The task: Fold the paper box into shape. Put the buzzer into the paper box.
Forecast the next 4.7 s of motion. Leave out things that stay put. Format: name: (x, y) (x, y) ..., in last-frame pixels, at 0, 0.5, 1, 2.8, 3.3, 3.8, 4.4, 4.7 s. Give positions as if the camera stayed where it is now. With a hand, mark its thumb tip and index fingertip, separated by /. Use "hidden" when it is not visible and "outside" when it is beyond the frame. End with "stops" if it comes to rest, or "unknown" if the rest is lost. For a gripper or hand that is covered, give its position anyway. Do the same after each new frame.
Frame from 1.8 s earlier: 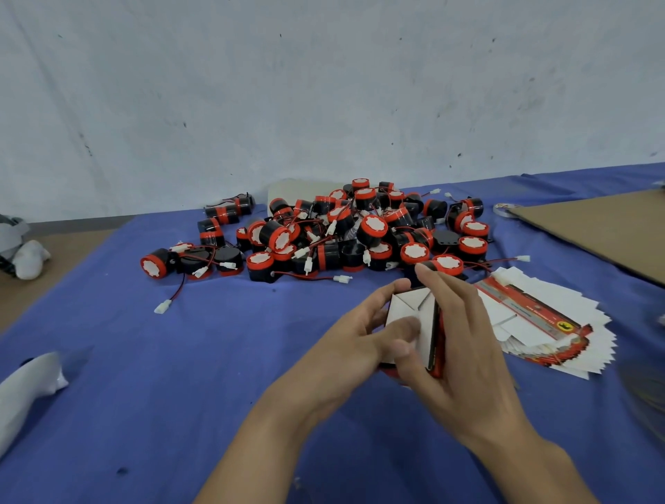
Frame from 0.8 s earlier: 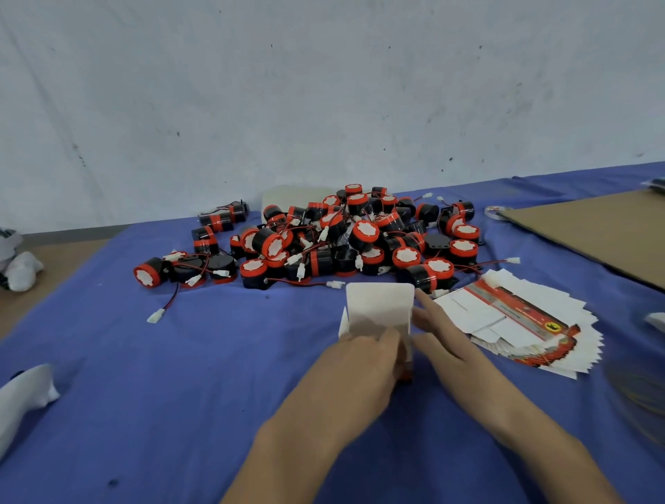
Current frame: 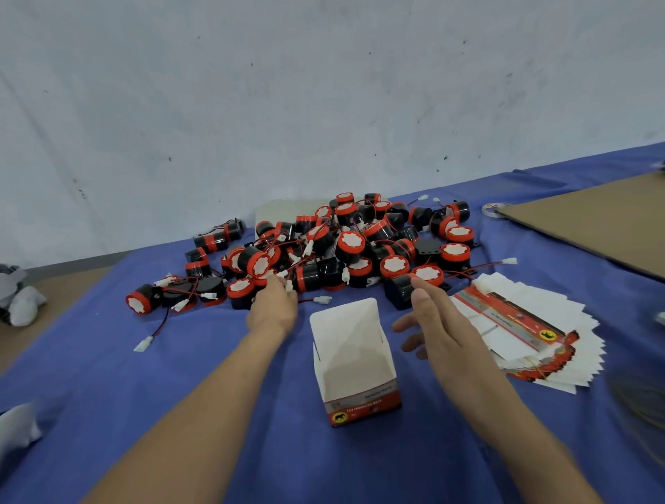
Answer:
red and black wired buzzer: hidden (262, 288) (226, 270) (557, 296) (403, 291) (323, 309) (347, 352) (349, 354)
red and black wired buzzer: hidden hidden (251, 357) (242, 367) stops
red and black wired buzzer: hidden hidden (231, 317) (174, 351) stops
red and black wired buzzer: hidden (291, 311) (292, 333) (289, 341) stops
left hand: (290, 289)/(281, 291) (199, 212)/(219, 218) (137, 154)/(150, 154) (464, 360)/(460, 356) (368, 291)/(373, 293) (294, 285)/(289, 282) (329, 323)/(318, 325) (327, 325)/(315, 335)
right hand: (424, 297)/(406, 273) (444, 293)/(431, 263) (433, 286)/(429, 253) unknown

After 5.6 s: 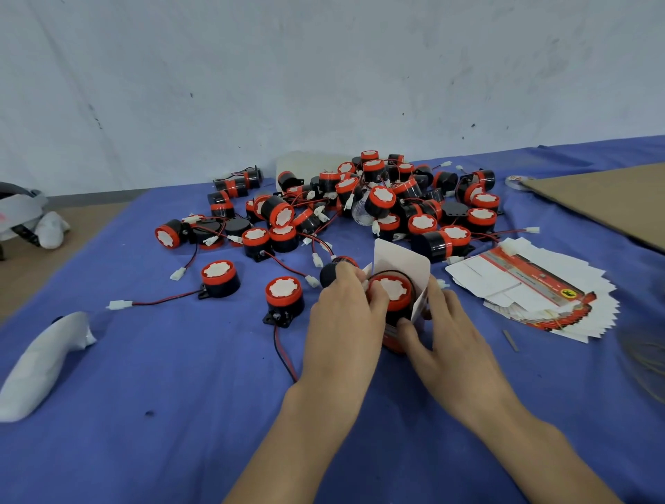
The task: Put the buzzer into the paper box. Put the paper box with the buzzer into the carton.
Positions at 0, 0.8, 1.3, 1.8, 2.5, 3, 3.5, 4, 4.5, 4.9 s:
red and white paper box: (400, 299) (400, 300) (398, 299) (403, 295) (420, 306) (428, 309) (424, 301) (418, 316) (416, 325) (419, 333)
red and black wired buzzer: (392, 295) (391, 306) (391, 305) (398, 304) (421, 318) (429, 320) (426, 317) (417, 320) hidden hidden
left hand: (375, 276)/(365, 279) (359, 296)/(365, 275) (358, 291)/(372, 255) (367, 293)/(372, 277) (389, 340)/(393, 336) (401, 331)/(390, 312) (410, 329)/(408, 316) (363, 280)/(372, 269) (394, 301)/(403, 290) (393, 315)/(401, 307)
right hand: (399, 320)/(415, 270) (403, 321)/(421, 259) (398, 324)/(412, 269) (409, 315)/(413, 269) (442, 294)/(435, 290) (441, 310)/(425, 282) (439, 308)/(420, 280) (475, 262)/(465, 245) (436, 301)/(422, 284) (441, 312)/(417, 309)

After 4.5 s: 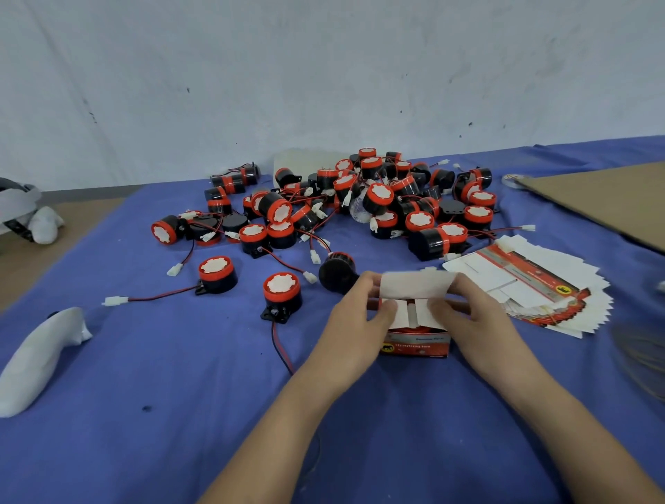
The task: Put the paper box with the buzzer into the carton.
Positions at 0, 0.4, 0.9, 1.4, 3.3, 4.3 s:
red and white paper box: (415, 320) (418, 327) (413, 334) (413, 332) outside hidden
red and white paper box: (516, 275) (516, 275) (516, 275) (516, 275) hidden (486, 312)
left hand: (392, 296)/(401, 285) (391, 310)/(399, 302) (408, 320)/(409, 300) (400, 319)/(400, 317) outside (422, 315)/(421, 291)
right hand: (434, 296)/(420, 280) (439, 307)/(415, 304) (433, 320)/(411, 299) (428, 323)/(411, 306) (649, 269)/(642, 253) (483, 317)/(465, 311)

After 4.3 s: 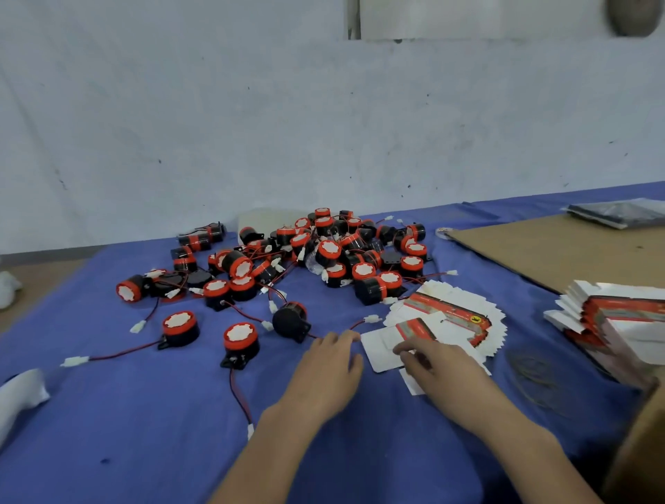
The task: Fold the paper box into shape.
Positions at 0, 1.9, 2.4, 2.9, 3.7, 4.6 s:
red and white paper box: (410, 345) (376, 313) (386, 301) (332, 303) (337, 324) (342, 334)
left hand: (359, 351)/(360, 331) (357, 286)/(350, 253) (358, 306)/(352, 283) (305, 296)/(317, 292) (318, 289)/(341, 276) (338, 323)/(348, 313)

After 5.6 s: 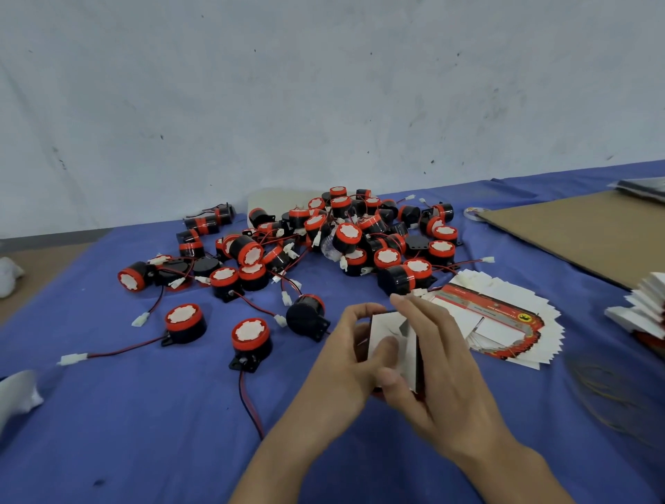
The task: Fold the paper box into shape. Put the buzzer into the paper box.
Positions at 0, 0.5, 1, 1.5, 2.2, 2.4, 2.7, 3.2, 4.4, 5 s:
red and white paper box: (395, 353) (392, 341) (363, 335) (383, 370) stops
red and black wired buzzer: (251, 341) (251, 341) (251, 341) (251, 336) (402, 352) (412, 351) (414, 346) (445, 344) (441, 318) (369, 313)
left hand: (395, 333)/(392, 310) (369, 305)/(382, 295) (368, 372)/(413, 309) (259, 347)/(232, 347) (382, 301)/(389, 303) (405, 300)/(409, 293) (425, 289)/(418, 291) (432, 302)/(441, 290) (461, 361)/(436, 294) (371, 309)/(360, 322)
right hand: (385, 354)/(394, 291) (393, 351)/(395, 284) (390, 370)/(381, 324) (395, 358)/(404, 298) (414, 295)/(393, 265) (430, 295)/(416, 297) (450, 298)/(439, 277) (478, 301)/(433, 301) (472, 277)/(455, 300) (409, 331)/(411, 284)

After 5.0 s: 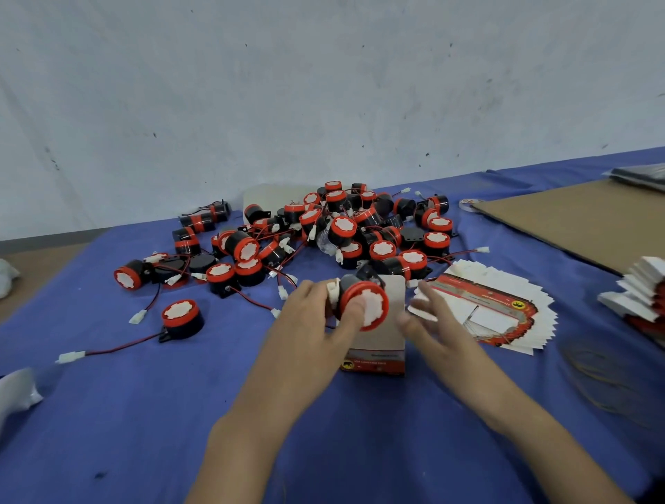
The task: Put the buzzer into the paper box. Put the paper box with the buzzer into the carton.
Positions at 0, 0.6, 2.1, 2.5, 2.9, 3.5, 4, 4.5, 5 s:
red and white paper box: (376, 341) (366, 339) (368, 341) (368, 343) (367, 342) (363, 341) (363, 357) (361, 360) (357, 366)
red and black wired buzzer: (362, 301) (366, 341) (361, 346) (363, 346) (363, 346) (363, 346) hidden hidden hidden
left hand: (364, 297)/(354, 311) (354, 327)/(338, 343) (377, 341)/(374, 330) (338, 319)/(341, 310) (330, 335)/(335, 327) (311, 310)/(326, 293) (343, 336)/(354, 333) (355, 376)/(360, 344) (344, 358)/(355, 343)
right hand: (402, 319)/(405, 274) (376, 360)/(370, 308) (379, 354)/(368, 307) (392, 352)/(368, 322) (382, 351)/(367, 316) (409, 312)/(398, 289) (384, 334)/(373, 330) (376, 374)/(356, 340) (371, 359)/(351, 339)

